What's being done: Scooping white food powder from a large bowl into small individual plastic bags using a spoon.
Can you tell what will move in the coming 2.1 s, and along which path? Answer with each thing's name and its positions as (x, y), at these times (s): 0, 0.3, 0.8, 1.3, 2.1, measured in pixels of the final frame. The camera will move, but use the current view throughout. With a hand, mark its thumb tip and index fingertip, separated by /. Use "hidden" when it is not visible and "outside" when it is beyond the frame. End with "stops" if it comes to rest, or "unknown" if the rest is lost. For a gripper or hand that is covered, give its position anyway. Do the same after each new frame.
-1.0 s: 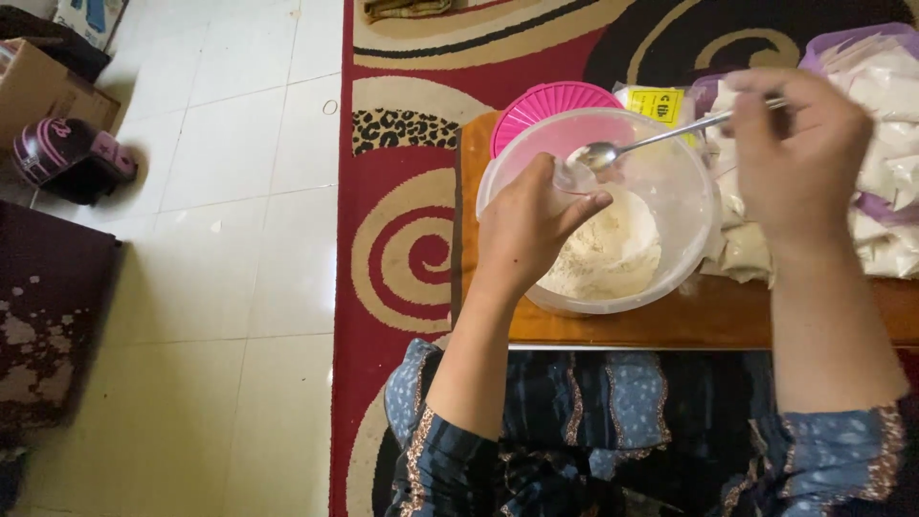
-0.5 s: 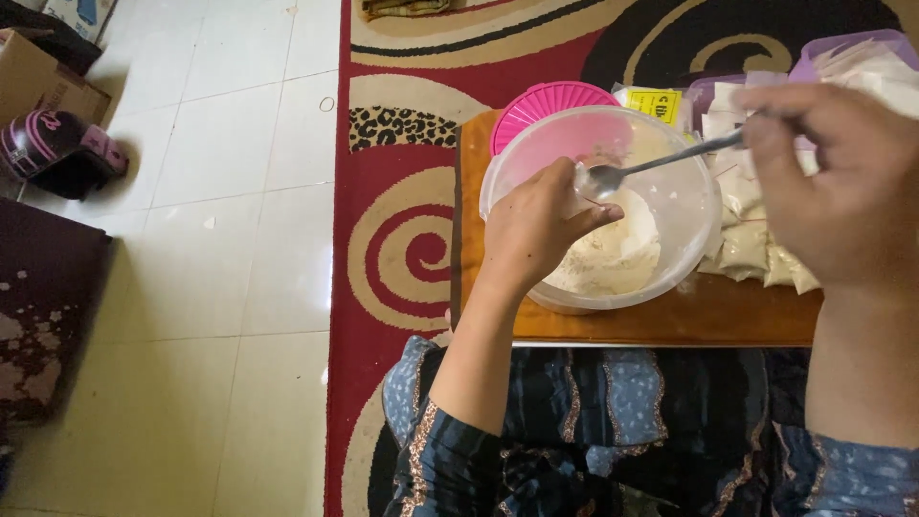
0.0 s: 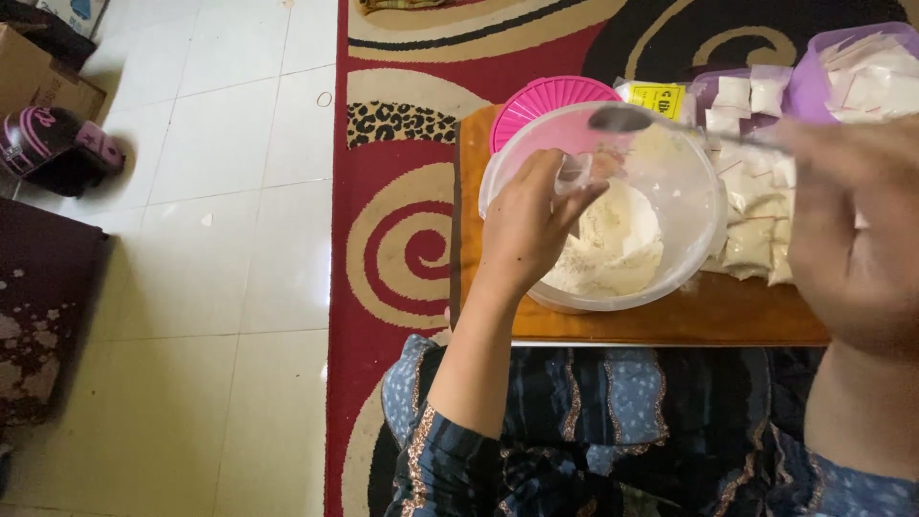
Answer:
metal spoon: (696, 132) (625, 173) (594, 182) (602, 180) (733, 118)
small clear plastic bag: (573, 174) (557, 171) (558, 172) (553, 167) (583, 193)
left hand: (603, 187)/(572, 178) (596, 179)/(562, 171) (603, 184)/(561, 171) (598, 182)/(562, 175) (614, 221)/(564, 182)
right hand: (813, 143)/(785, 129) (651, 157)/(636, 142) (596, 182)/(581, 181) (614, 171)/(610, 158) (824, 74)/(830, 37)

